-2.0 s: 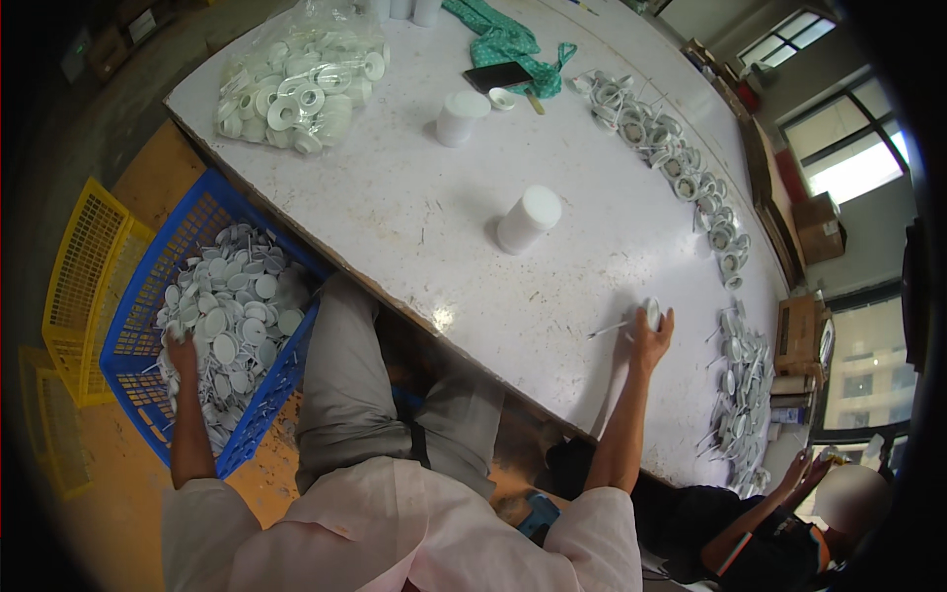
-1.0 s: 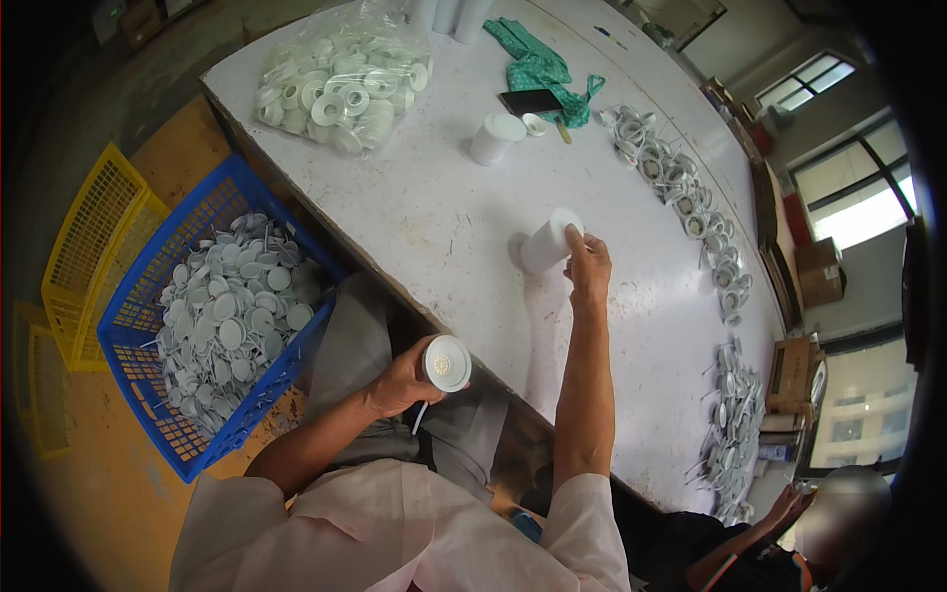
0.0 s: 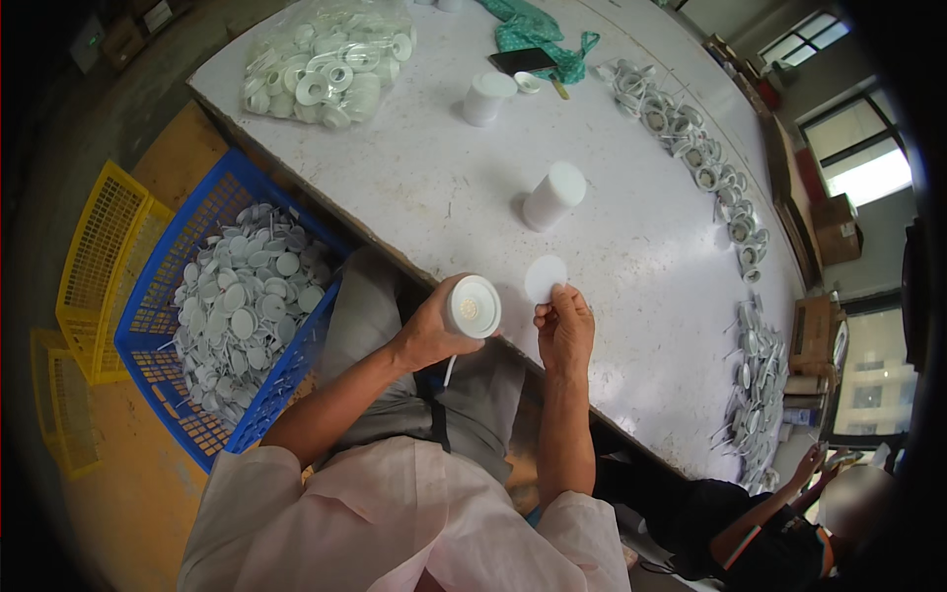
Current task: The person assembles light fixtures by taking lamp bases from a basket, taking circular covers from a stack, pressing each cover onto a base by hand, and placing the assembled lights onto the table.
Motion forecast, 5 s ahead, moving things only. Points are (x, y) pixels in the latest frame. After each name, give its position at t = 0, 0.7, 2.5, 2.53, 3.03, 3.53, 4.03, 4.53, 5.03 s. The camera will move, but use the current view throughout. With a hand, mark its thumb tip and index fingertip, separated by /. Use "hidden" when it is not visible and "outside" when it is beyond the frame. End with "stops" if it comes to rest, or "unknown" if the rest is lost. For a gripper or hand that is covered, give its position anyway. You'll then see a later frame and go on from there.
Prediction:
white lamp base with wire: hidden hidden (565, 296) (547, 295) (434, 308) (437, 321) (442, 324) (444, 321) (466, 310)
white circular cover: (546, 278) (474, 315) hidden hidden hidden hidden hidden hidden hidden
white circular cover: (567, 184) (567, 184) (567, 184) (567, 184) (567, 184) (587, 184) (583, 184) (603, 214) (570, 265)
left hand: (478, 344)/(480, 281) (481, 330)/(480, 286) (389, 317)/(392, 275) (435, 339)/(436, 281) (447, 343)/(436, 289) (447, 350)/(436, 302) (452, 356)/(442, 307) (454, 351)/(448, 306) (473, 337)/(469, 294)
right hand: (558, 287)/(551, 290) (489, 313)/(498, 308) (559, 312)/(598, 281) (532, 312)/(569, 272) (568, 212)/(594, 201) (597, 187)/(597, 185) (598, 188)/(595, 181) (613, 221)/(611, 213) (576, 268)/(574, 273)

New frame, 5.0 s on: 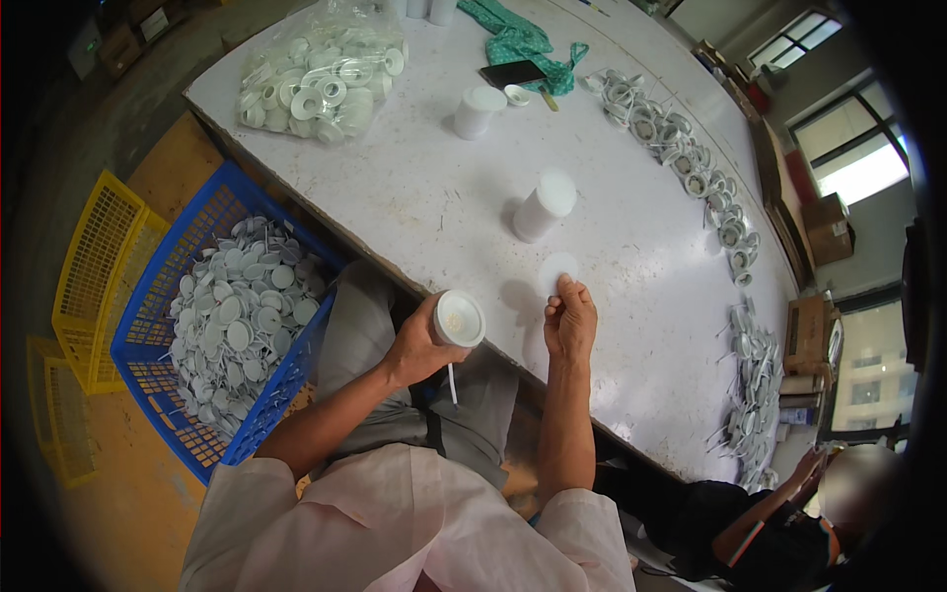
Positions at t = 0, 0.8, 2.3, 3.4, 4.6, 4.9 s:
white lamp base with wire: (459, 320) (463, 315) (469, 336) hidden hidden hidden
white lamp base with wire: hidden hidden (696, 357) (628, 310) (410, 346) (428, 346)
white circular cover: (559, 274) (525, 314) (471, 335) hidden hidden hidden
left hand: (466, 346)/(461, 304) (466, 347)/(461, 296) (470, 338)/(474, 313) (289, 302)/(292, 293) (429, 379)/(429, 326) (442, 382)/(442, 329)
right hand: (566, 276)/(564, 281) (528, 317)/(528, 318) (472, 338)/(488, 340) (611, 318)/(642, 304) (572, 184)/(575, 188) (572, 193)/(576, 189)

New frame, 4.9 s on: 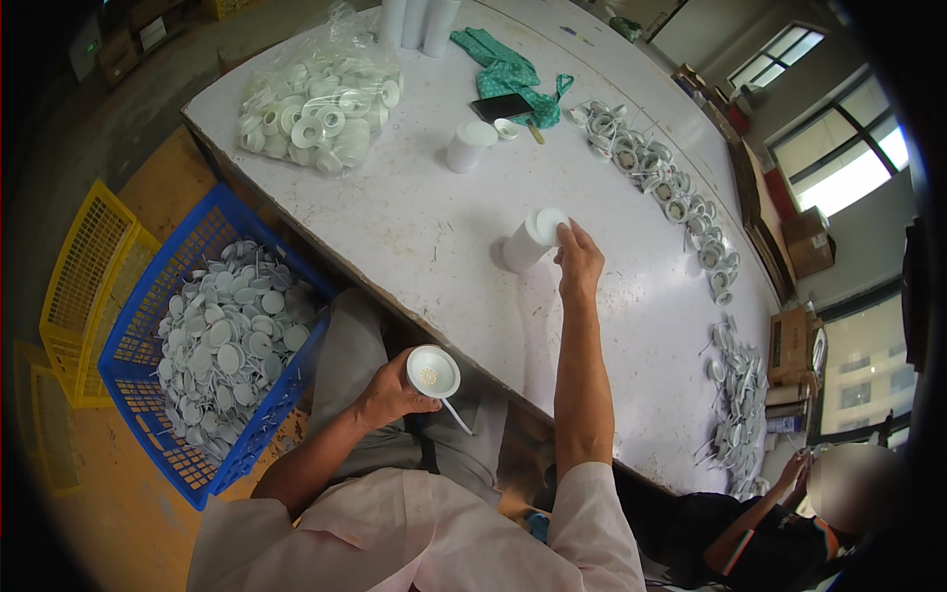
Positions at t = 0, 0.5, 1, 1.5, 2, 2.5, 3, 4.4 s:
white lamp base with wire: (432, 371) (434, 375) (436, 376) (444, 363) (461, 359) (455, 355) (461, 361) (456, 368)
white circular cover: (552, 226) (553, 228) (566, 232) (576, 267) (542, 314) (474, 357) (457, 355) (450, 365)
left hand: (439, 406)/(438, 356) (440, 406)/(439, 363) (442, 405)/(441, 363) (445, 393)/(446, 353) (455, 391)/(455, 333) (457, 385)/(454, 324) (461, 372)/(459, 328) (454, 363)/(456, 339)
right hand: (560, 226)/(564, 221) (568, 228)/(567, 227) (579, 232)/(573, 227) (582, 276)/(582, 263) (544, 315)/(545, 323) (482, 354)/(487, 359) (465, 353)/(477, 355) (459, 364)/(472, 372)

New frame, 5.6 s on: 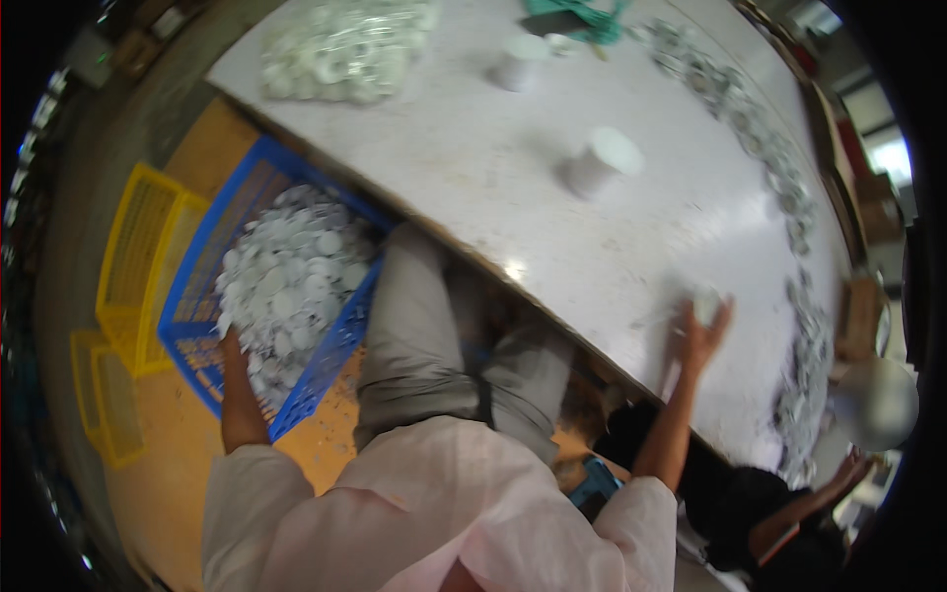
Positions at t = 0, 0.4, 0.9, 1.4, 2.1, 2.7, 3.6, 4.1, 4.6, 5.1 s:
white lamp base with wire: (706, 306) (571, 301) (489, 309) (501, 319) (479, 302) (483, 302) (516, 298) (523, 313) (512, 311) (508, 313)
white circular cover: (617, 151) (617, 151) (617, 151) (617, 151) (617, 151) (634, 159) (536, 285) (515, 292) stops
left hand: (232, 321)/(233, 332) (457, 336)/(457, 269) (515, 338)/(508, 257) (522, 340)/(518, 266) (504, 335)/(501, 261) (498, 335)/(487, 265) (515, 326)/(505, 249) (515, 303)/(509, 256) (505, 300)/(500, 260) (513, 307)/(509, 263)
right hand: (689, 305)/(726, 298) (558, 309)/(623, 262) (520, 338)/(553, 272) (532, 289)/(539, 285) (578, 253)/(585, 244) (645, 156)/(640, 175) (543, 284)/(543, 279) (520, 293)/(530, 281) (515, 291)/(533, 301) (520, 296)/(539, 303)

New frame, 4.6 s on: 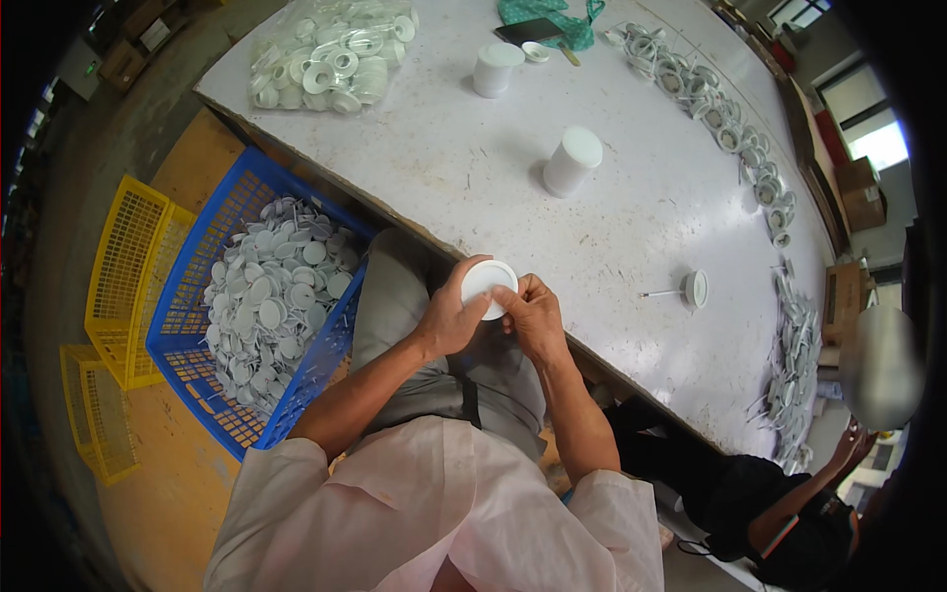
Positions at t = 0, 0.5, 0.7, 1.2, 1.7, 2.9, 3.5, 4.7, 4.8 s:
white lamp base with wire: (488, 290) (493, 290) (492, 292) (399, 268) hidden hidden hidden hidden hidden
white lamp base with wire: (695, 289) (695, 289) (695, 289) (695, 289) (683, 285) (510, 267) (482, 252) (494, 228) (521, 232)
white circular cover: (490, 289) (493, 288) (490, 290) (401, 266) hidden hidden hidden hidden hidden
white circular cover: (583, 147) (583, 147) (583, 147) (583, 147) (583, 147) (583, 147) (583, 147) (621, 176) (634, 190)
left hand: (489, 295)/(484, 258) (495, 299)/(491, 259) (491, 297)/(489, 256) (409, 278)/(395, 244) (241, 346)/(242, 341) (491, 327)/(499, 260) (465, 302)/(459, 254) (492, 281)/(490, 233) (505, 284)/(508, 234)
right hand: (498, 287)/(516, 296) (503, 290)/(521, 297) (498, 291)/(517, 300) (582, 276)/(601, 265) (682, 281)/(709, 280) (525, 326)/(554, 274) (686, 261)/(694, 259) (624, 190)/(623, 195) (627, 206)/(631, 208)

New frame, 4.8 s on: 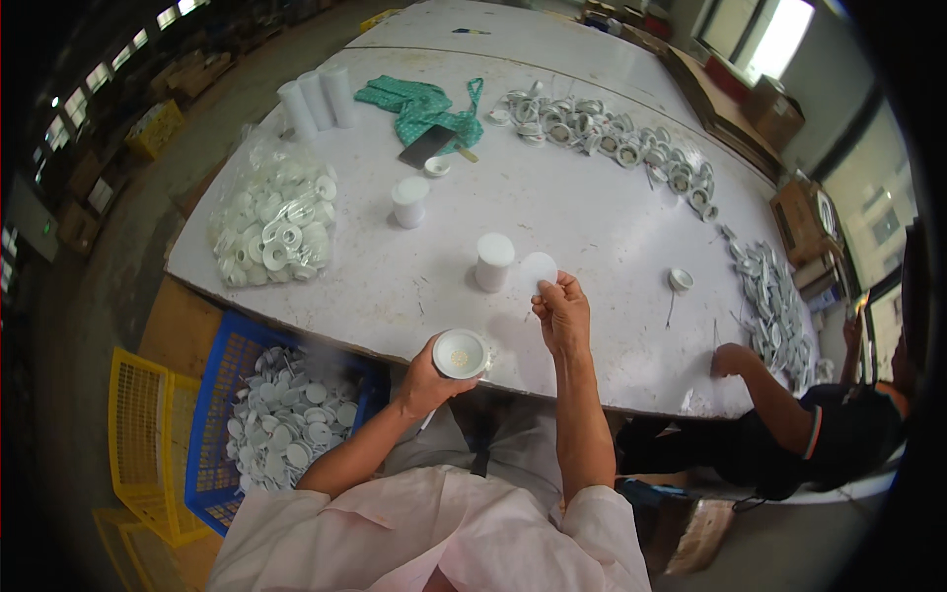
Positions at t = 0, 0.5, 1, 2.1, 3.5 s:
white lamp base with wire: (459, 354) (487, 357) (501, 350) (437, 349) hidden
white circular cover: (539, 272) (514, 359) (501, 346) (433, 348) hidden
left hand: (473, 379)/(462, 340) (509, 383)/(499, 334) (511, 364)/(506, 328) (438, 361)/(426, 332) (283, 440)/(274, 432)
right hand: (543, 280)/(548, 278) (541, 367)/(539, 351) (523, 380)/(510, 360) (555, 354)/(558, 334) (664, 303)/(674, 300)

